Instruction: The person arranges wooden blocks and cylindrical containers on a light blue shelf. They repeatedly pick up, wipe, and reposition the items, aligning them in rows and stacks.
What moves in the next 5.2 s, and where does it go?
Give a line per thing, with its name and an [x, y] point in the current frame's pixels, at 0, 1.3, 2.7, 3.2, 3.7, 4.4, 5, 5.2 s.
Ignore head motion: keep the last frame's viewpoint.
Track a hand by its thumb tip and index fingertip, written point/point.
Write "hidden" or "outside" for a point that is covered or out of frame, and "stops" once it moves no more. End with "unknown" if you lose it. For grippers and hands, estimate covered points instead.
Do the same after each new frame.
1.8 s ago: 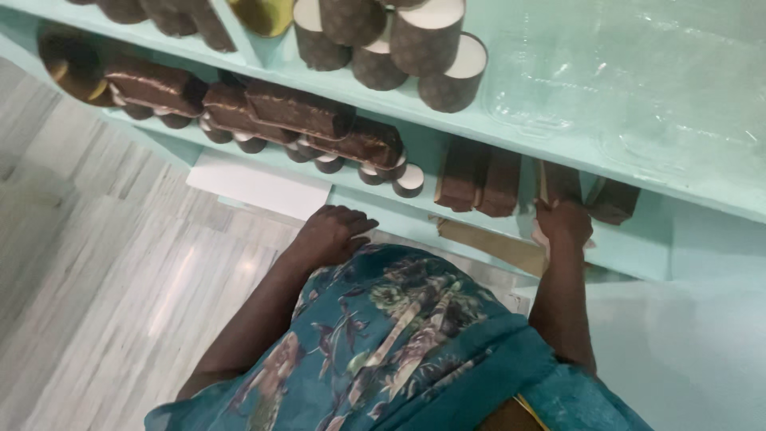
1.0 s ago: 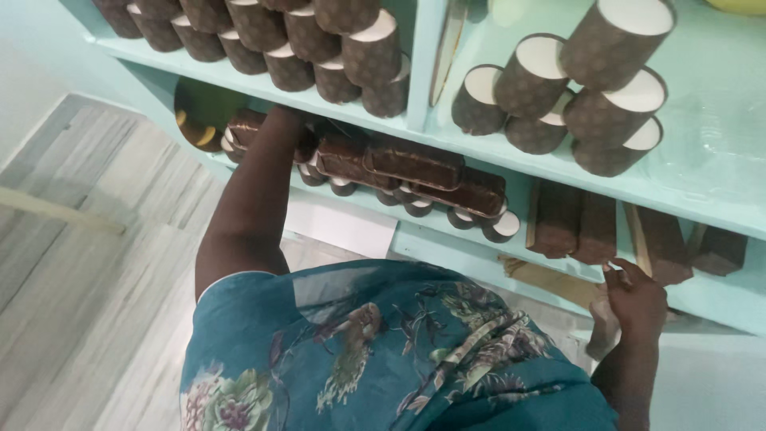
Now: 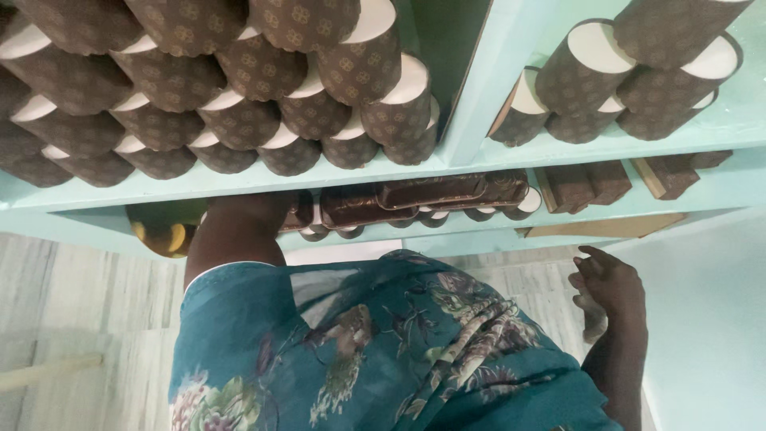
glossy brown loaf mould with gold swirls: hidden [323, 296] [565, 327] [557, 317] [536, 337] [337, 240] [281, 191] [282, 190]
pale pink wiping cloth: [591, 314] [533, 282] [554, 364] [576, 309] [590, 288] [583, 293] [589, 306] [588, 308]
left hand: [277, 95]/[270, 81] [330, 301]/[293, 266] [532, 331]/[513, 284] [529, 322]/[507, 277] [497, 344]/[512, 310] [321, 253]/[307, 219] [259, 198]/[256, 159] [257, 200]/[257, 157]
right hand: [578, 261]/[584, 250] [502, 250]/[498, 238] [529, 323]/[528, 294] [591, 327]/[595, 325] [604, 289]/[592, 280] [601, 295]/[586, 281] [607, 305]/[594, 289] [602, 305]/[593, 293]

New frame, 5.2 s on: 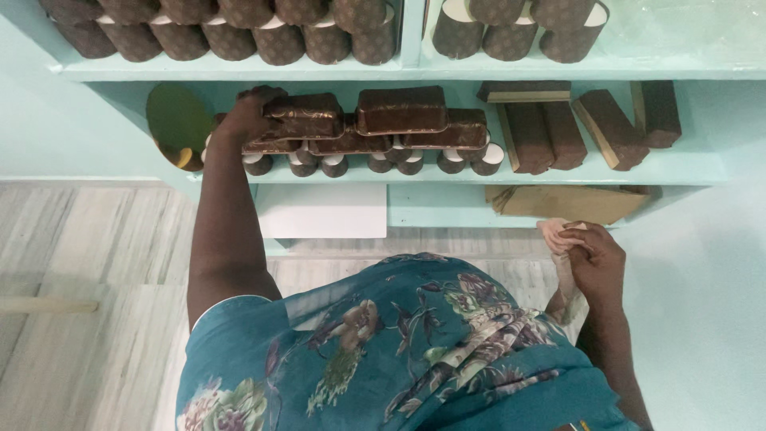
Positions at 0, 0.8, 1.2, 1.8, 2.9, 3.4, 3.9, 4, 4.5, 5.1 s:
pale pink wiping cloth: [559, 249] [549, 250] [548, 250] [577, 296] [660, 354] [636, 269] [643, 201] [614, 177] [547, 144] [605, 139]
long brown patterned mould with tan rim: [524, 91] [524, 91] [524, 91] [524, 91] hidden hidden hidden hidden hidden [588, 109]
left hand: [278, 129]/[284, 91] [280, 132]/[287, 90] [282, 132]/[286, 88] [371, 235]/[398, 193] unknown
right hand: [572, 248]/[564, 234] [562, 251]/[554, 235] [563, 251]/[552, 236] [591, 277]/[578, 278] [595, 395]/[584, 381] [648, 259]/[627, 244] [637, 164]/[617, 162] [615, 133]/[598, 135] [558, 93]/[546, 101] [622, 89]/[594, 83]

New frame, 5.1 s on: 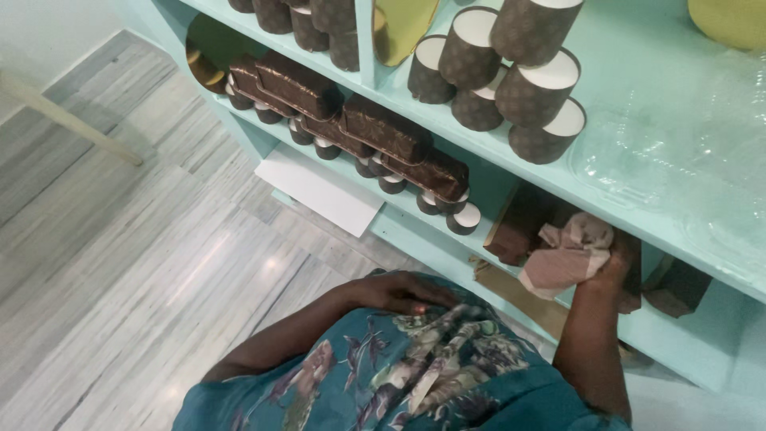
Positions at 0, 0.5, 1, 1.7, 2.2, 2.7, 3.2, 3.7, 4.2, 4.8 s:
pale pink wiping cloth: [567, 253] [488, 341] [431, 255] [326, 261] [368, 278] [361, 274] [371, 279] [349, 282] [335, 275] [373, 305]
long brown patterned mould with tan rim: [563, 215] [476, 254] [383, 226] [330, 210] [324, 135] [357, 121] [348, 161] [325, 213] [319, 218] [353, 226]
left hand: [424, 314]/[451, 307] [419, 290]/[440, 226] [346, 251]/[379, 205] [293, 231]/[313, 179] [279, 143]/[298, 109] [306, 120]/[329, 99] [296, 155]/[328, 126] [296, 200]/[322, 188] [297, 212]/[324, 198] [308, 196]/[315, 160]
right hand: [598, 212]/[586, 195] [501, 330]/[501, 291] [449, 233]/[462, 223] [331, 270]/[328, 252] [376, 289]/[373, 270] [369, 283]/[366, 266] [388, 263]/[380, 256] [368, 248]/[355, 239] [346, 246]/[344, 233] [389, 276]/[397, 261]

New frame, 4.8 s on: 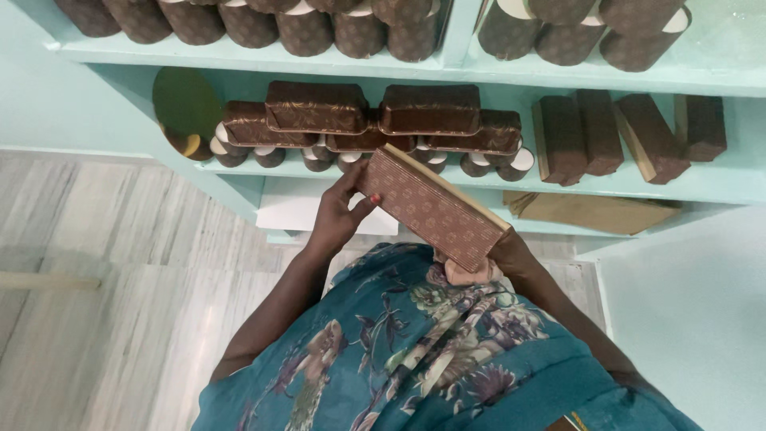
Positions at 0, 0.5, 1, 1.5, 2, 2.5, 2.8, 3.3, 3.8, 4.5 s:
pale pink wiping cloth: [468, 272] [464, 269] [468, 272] [464, 253] stops
long brown patterned mould with tan rim: [432, 207] [424, 209] [422, 227] [362, 123] [367, 105] [364, 107] [367, 107] [366, 107] [366, 103] [365, 100]
left hand: [381, 198]/[367, 159] [377, 205]/[359, 164] [388, 244]/[407, 197] [344, 154]/[342, 98] [344, 114]/[335, 98] [341, 120]/[334, 100] [350, 118]/[340, 91] [351, 118]/[341, 89] [345, 122]/[335, 84] [381, 223]/[385, 203]
right hand: [472, 240]/[467, 223] [468, 233]/[462, 221] [470, 234]/[458, 224] [462, 226]/[454, 227] [464, 228]/[457, 229] [461, 229]/[454, 232] [458, 227]/[452, 230] [457, 226]/[450, 230] [458, 234]/[448, 230] [468, 239]/[457, 233]

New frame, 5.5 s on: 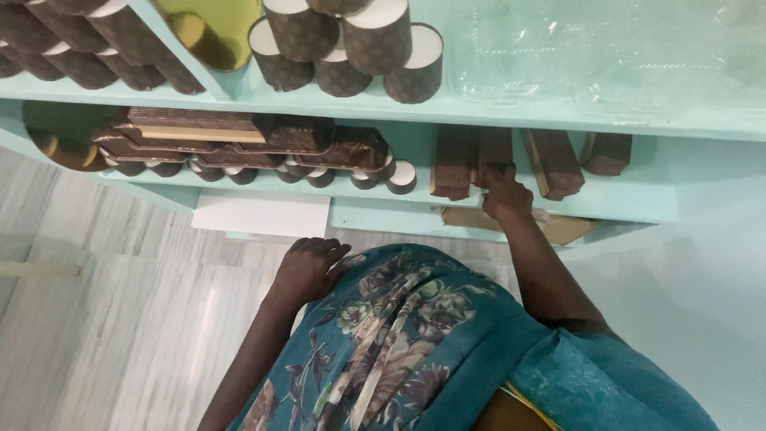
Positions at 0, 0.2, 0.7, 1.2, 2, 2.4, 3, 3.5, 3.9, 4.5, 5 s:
pale pink wiping cloth: [536, 217] [532, 215] [533, 243] [534, 270] [516, 263] [477, 202] [385, 237] [403, 228] [376, 234] [429, 204] [368, 237]
long brown patterned mould with tan rim: [553, 163] [553, 163] [553, 163] [533, 164] [437, 246] [411, 249] [362, 274] [354, 273] [333, 270] [334, 224] [349, 226]
long brown patterned mould with tan rim: [494, 157] [487, 158] [475, 173] [461, 177] stops
left hand: [345, 268]/[348, 250] [362, 266]/[365, 247] [400, 265]/[407, 247] [407, 265]/[412, 248] [402, 262]/[404, 211] [392, 267]/[386, 229] [366, 280]/[352, 222] [347, 278]/[329, 219] [335, 271]/[319, 221] [305, 252]/[309, 222] [314, 255]/[333, 219]
right hand: [486, 201]/[490, 166] [476, 200]/[480, 163] [465, 220]/[466, 178] [519, 193]/[544, 175] [491, 256]/[471, 216] [476, 195]/[478, 171] [381, 245]/[375, 221] [397, 237]/[383, 212] [386, 258]/[360, 255] [432, 223]/[407, 218] [360, 263]/[339, 246]

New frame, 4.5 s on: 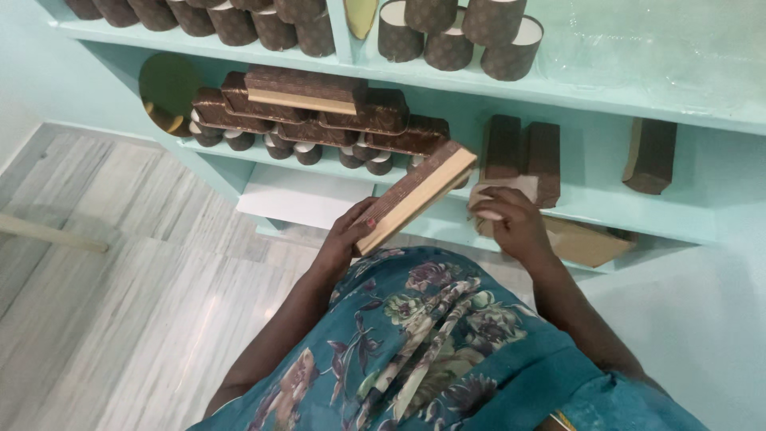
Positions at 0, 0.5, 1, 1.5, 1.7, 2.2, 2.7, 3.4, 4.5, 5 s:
pale pink wiping cloth: [497, 199] [440, 218] [412, 250] [448, 228] [481, 230] [519, 251] [580, 261] [624, 233] [530, 286] [524, 267]
long brown patterned mould with tan rim: [415, 198] [437, 196] [437, 202] [445, 201] [468, 193] [527, 146] [509, 152] stops
long brown patterned mould with tan rim: [650, 156] [650, 156] [650, 156] [650, 156] [650, 156] [650, 156] [650, 156] [639, 183] [561, 195] [513, 191]
left hand: [376, 225]/[378, 202] [394, 222]/[404, 200] [391, 223]/[401, 202] [406, 227]/[408, 195] [424, 218]/[427, 179] [484, 171]/[502, 132] [467, 180]/[478, 156] [448, 251]/[455, 220] [499, 278]/[520, 235] [457, 258]/[467, 230]
right hand: [495, 219]/[474, 209] [427, 243]/[412, 222] [419, 242]/[408, 229] [434, 254]/[417, 242] [481, 245]/[467, 233] [526, 268]/[517, 252] [587, 272]/[580, 257] [623, 178]/[668, 176] [543, 249]/[522, 230] [533, 234]/[537, 213]

